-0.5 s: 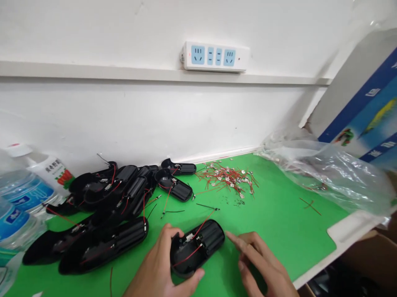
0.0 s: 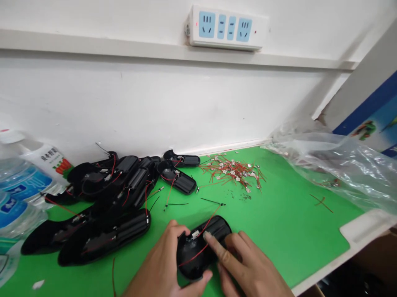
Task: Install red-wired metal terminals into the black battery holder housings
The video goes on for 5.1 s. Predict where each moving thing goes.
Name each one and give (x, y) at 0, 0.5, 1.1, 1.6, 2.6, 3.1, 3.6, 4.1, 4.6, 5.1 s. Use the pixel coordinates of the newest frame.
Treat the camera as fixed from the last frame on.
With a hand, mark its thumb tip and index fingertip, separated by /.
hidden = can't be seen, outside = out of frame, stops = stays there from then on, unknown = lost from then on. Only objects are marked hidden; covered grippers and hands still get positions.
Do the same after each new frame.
left hand: (193, 263)/(190, 237) (197, 266)/(189, 240) (194, 261)/(186, 234) (204, 270)/(192, 240) (198, 265)/(192, 237) (199, 264)/(190, 237) (198, 267)/(192, 239) (198, 277)/(194, 239) (197, 273)/(194, 243) (197, 265)/(190, 237)
right hand: (229, 260)/(207, 238) (223, 263)/(205, 233) (216, 255)/(203, 229) (220, 254)/(187, 247) (213, 250)/(202, 238) (218, 251)/(199, 239) (219, 253)/(200, 239) (210, 265)/(198, 245) (211, 267)/(197, 249) (210, 270)/(198, 250)

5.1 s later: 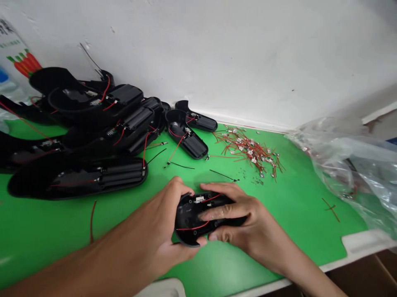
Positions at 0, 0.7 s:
black battery holder housing: (206, 216) (199, 213)
left hand: (193, 232)/(192, 204) (195, 229)/(185, 198)
right hand: (205, 240)/(200, 220) (211, 224)/(203, 199)

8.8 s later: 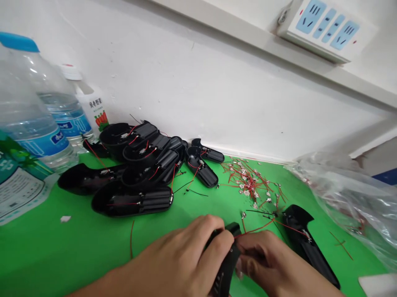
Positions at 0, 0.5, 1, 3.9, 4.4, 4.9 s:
black battery holder housing: (226, 257) (224, 253) (226, 259) (219, 242) stops
left hand: (230, 289)/(231, 241) (228, 292)/(226, 235) (216, 281)/(228, 239) (205, 261)/(215, 223) (214, 267)/(224, 228) (200, 267)/(223, 230)
right hand: (240, 257)/(238, 278) (230, 248)/(229, 274) (236, 264)/(232, 273) unknown

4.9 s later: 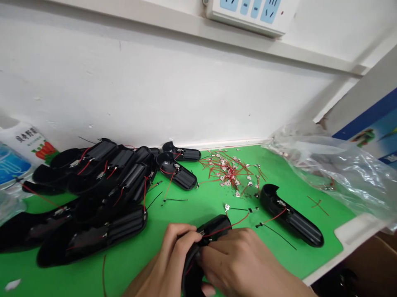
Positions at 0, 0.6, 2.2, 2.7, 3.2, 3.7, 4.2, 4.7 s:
black battery holder housing: (205, 247) (207, 251) (197, 256) (198, 250) (199, 251) (199, 253) (199, 256) (199, 250)
left hand: (189, 277)/(201, 234) (183, 278)/(201, 237) (184, 261)/(193, 228) (199, 264)/(204, 247) (214, 288)/(206, 257) (205, 284)/(208, 259) (199, 279)/(208, 258) (196, 267)/(199, 239)
right hand: (191, 270)/(208, 281) (216, 278)/outside unknown

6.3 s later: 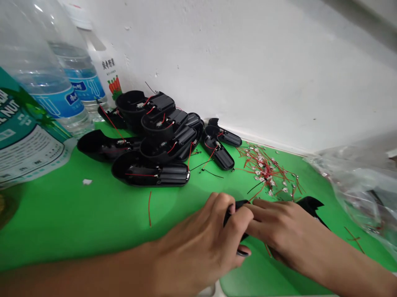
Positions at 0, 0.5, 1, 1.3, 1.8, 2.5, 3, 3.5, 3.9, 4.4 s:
red-wired metal terminal: hidden hidden hidden (237, 230) (232, 232) (235, 223) (234, 223) stops
left hand: (238, 242)/(249, 217) (231, 238)/(245, 211) (223, 232)/(244, 209) (222, 234)/(246, 209) (224, 229)/(243, 209) (226, 226)/(238, 205) (224, 223)/(237, 199) (217, 221)/(236, 200) (218, 224)/(234, 203) (220, 220)/(234, 203)
right hand: (260, 228)/(242, 239) (251, 234)/(249, 236) (250, 248)/(246, 218) (249, 249)/(246, 220) (257, 249)/(235, 237) (294, 230)/(283, 206) (265, 235)/(250, 212) (263, 247)/(243, 216) (250, 245)/(231, 213) (277, 252)/(250, 220)

